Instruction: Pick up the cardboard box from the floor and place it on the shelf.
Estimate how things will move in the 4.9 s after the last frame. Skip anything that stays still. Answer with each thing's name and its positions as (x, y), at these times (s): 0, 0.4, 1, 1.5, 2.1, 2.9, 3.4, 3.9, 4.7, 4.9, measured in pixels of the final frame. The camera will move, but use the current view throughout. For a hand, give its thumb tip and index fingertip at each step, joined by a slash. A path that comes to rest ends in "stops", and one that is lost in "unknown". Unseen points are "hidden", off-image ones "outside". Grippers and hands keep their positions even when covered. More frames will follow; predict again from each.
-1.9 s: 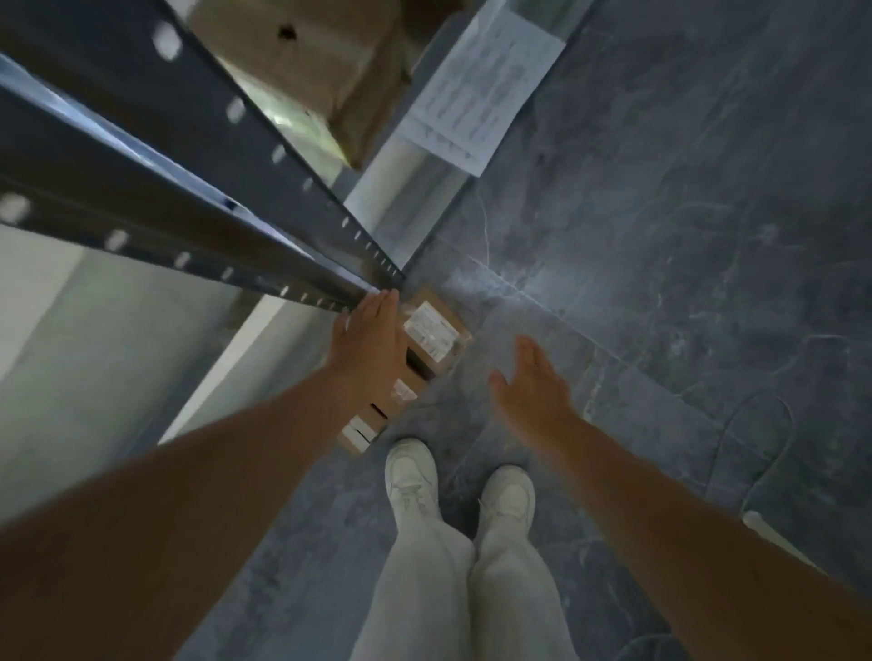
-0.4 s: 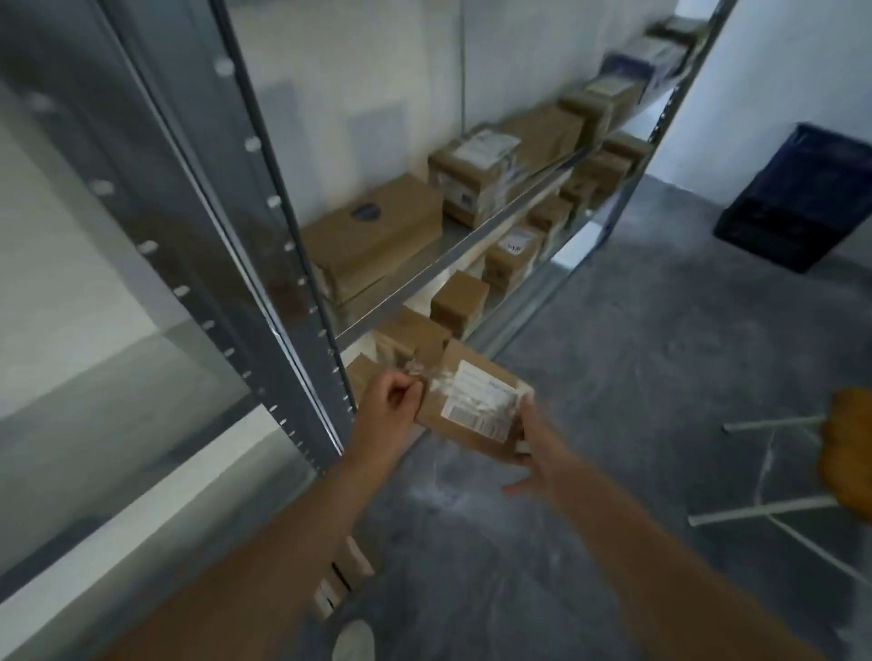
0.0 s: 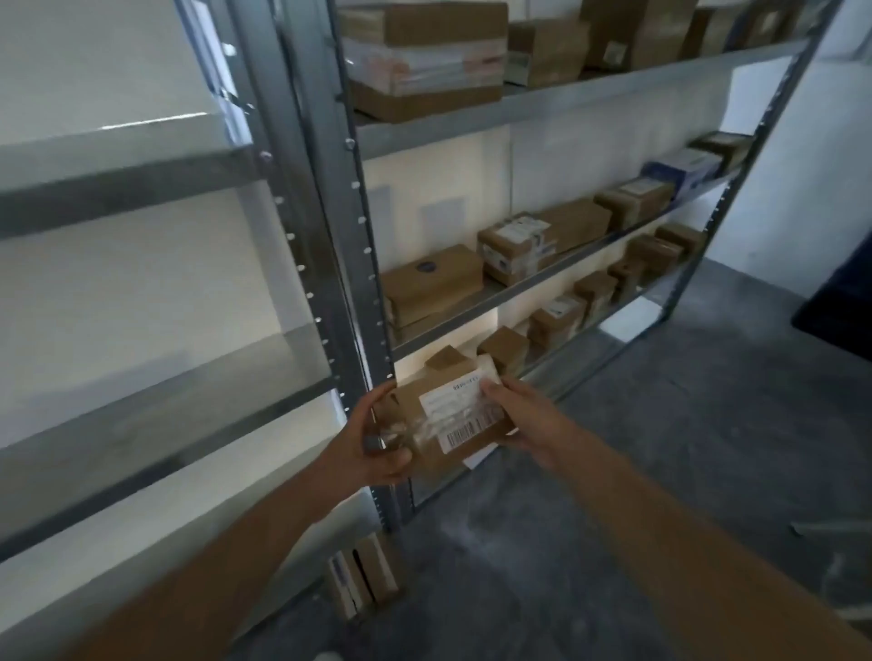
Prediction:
small cardboard box with white barcode label and clear tape: (451, 413) (232, 437) outside hidden hidden hidden hidden hidden outside outside
left hand: (419, 456)/(402, 388) (180, 480)/(186, 465) unknown
right hand: (483, 384)/(480, 387) (212, 377)/(269, 382) outside unknown

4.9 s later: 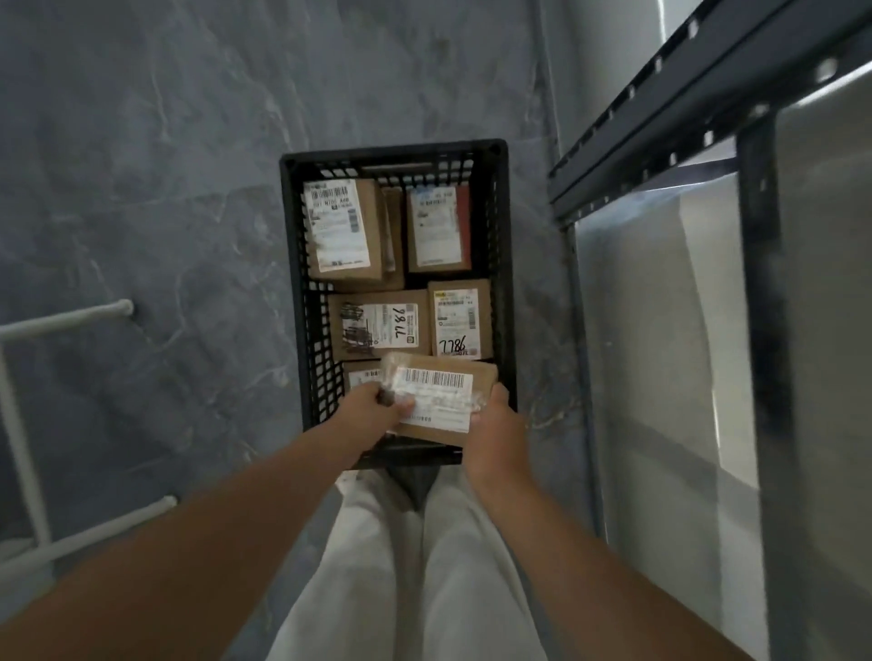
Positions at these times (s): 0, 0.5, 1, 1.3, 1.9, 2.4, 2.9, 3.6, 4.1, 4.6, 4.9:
left hand: (414, 403)/(400, 408) (425, 403)/(410, 407) (420, 381)/(414, 406) (420, 377)/(412, 406) (406, 233)/(407, 255) unknown
right hand: (486, 404)/(490, 382) (486, 411)/(494, 399) (481, 402)/(479, 401) (481, 397)/(478, 395) (453, 267)/(454, 244) unknown

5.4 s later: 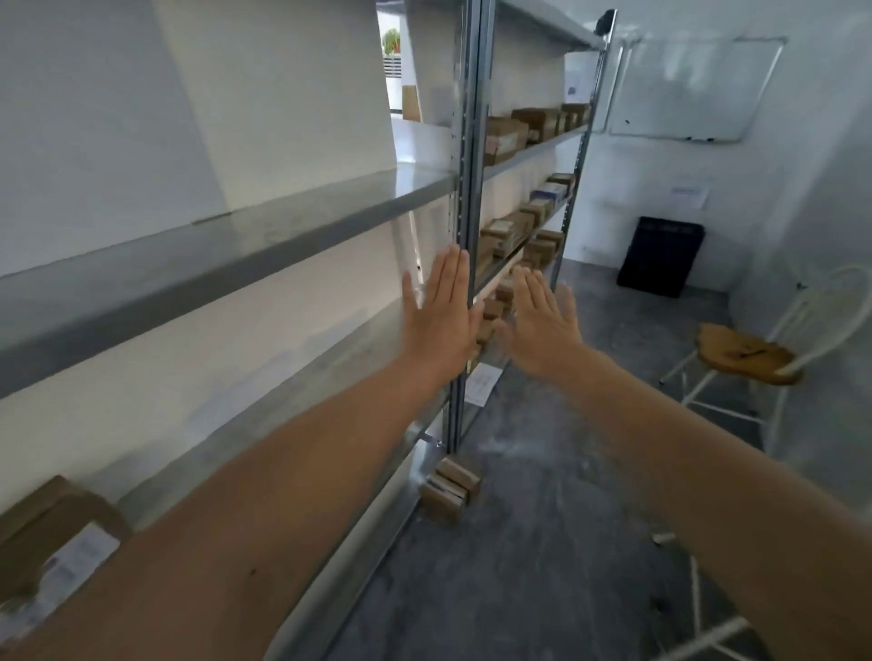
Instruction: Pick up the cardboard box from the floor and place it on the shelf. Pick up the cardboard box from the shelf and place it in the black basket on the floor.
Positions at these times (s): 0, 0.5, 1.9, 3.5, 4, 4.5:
left hand: (475, 297)/(459, 252) (464, 339)/(453, 304) (504, 320)/(495, 298) (486, 390)/(483, 393) (451, 454)/(447, 457) (425, 476)/(425, 487)
right hand: (499, 315)/(520, 268) (476, 360)/(496, 323) (517, 327)/(531, 307) (509, 392)/(516, 387) (487, 470)/(488, 471) (460, 491)/(461, 486)

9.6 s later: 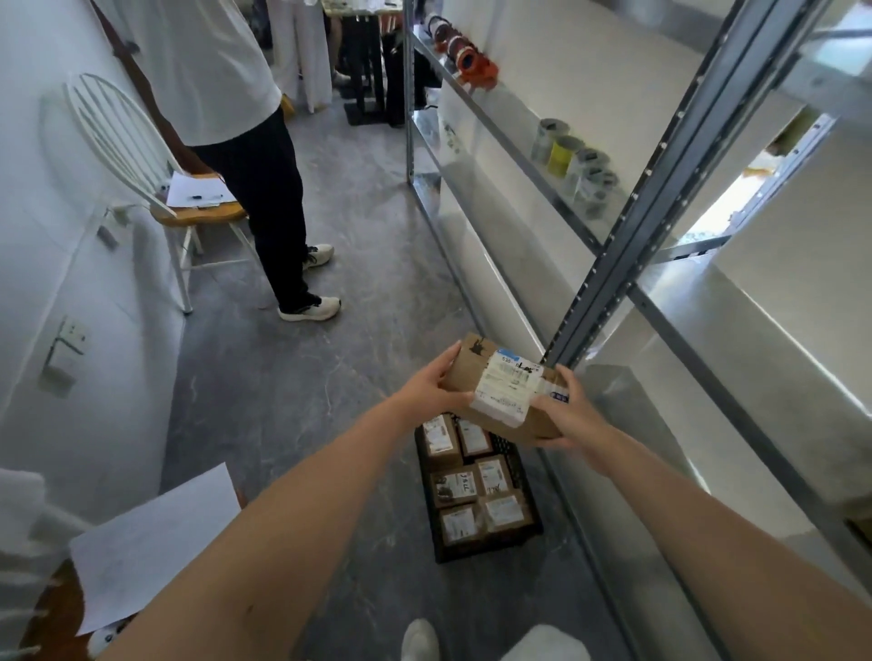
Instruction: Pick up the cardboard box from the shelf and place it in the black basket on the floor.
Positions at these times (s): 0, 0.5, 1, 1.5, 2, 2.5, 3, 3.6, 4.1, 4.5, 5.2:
long cardboard box with cream label and purple-printed white tape: (505, 390) (534, 333) (533, 290) (498, 384) (473, 421) (473, 427) (479, 399) hidden hidden hidden hidden
left hand: (476, 401)/(462, 343) (498, 325)/(504, 292) (505, 307)/(502, 291) (486, 392)/(485, 375) (465, 432)/(462, 418) (465, 432)/(458, 427) (477, 366)/(472, 367) outside outside outside unknown
right hand: (533, 403)/(552, 365) (554, 339)/(551, 345) (547, 300)/(534, 304) (509, 393)/(502, 385) (485, 428)/(480, 421) (486, 429)/(483, 425) (483, 362)/(484, 355) (621, 2)/outside outside outside unknown

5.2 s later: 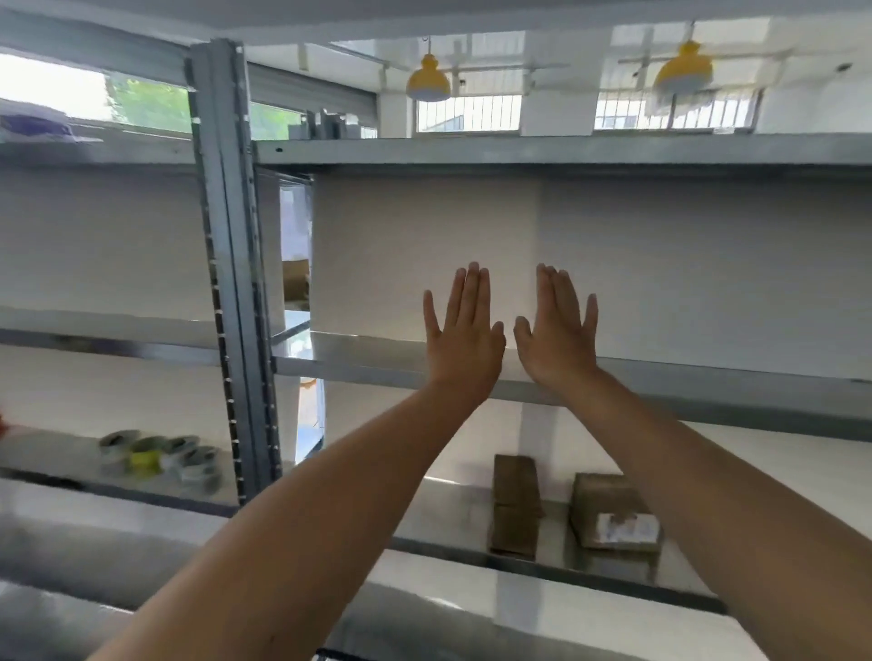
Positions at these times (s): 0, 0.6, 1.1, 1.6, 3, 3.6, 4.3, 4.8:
left hand: (503, 319)/(480, 268) outside outside outside outside outside outside outside
right hand: (521, 310)/(546, 262) outside outside outside outside outside outside outside

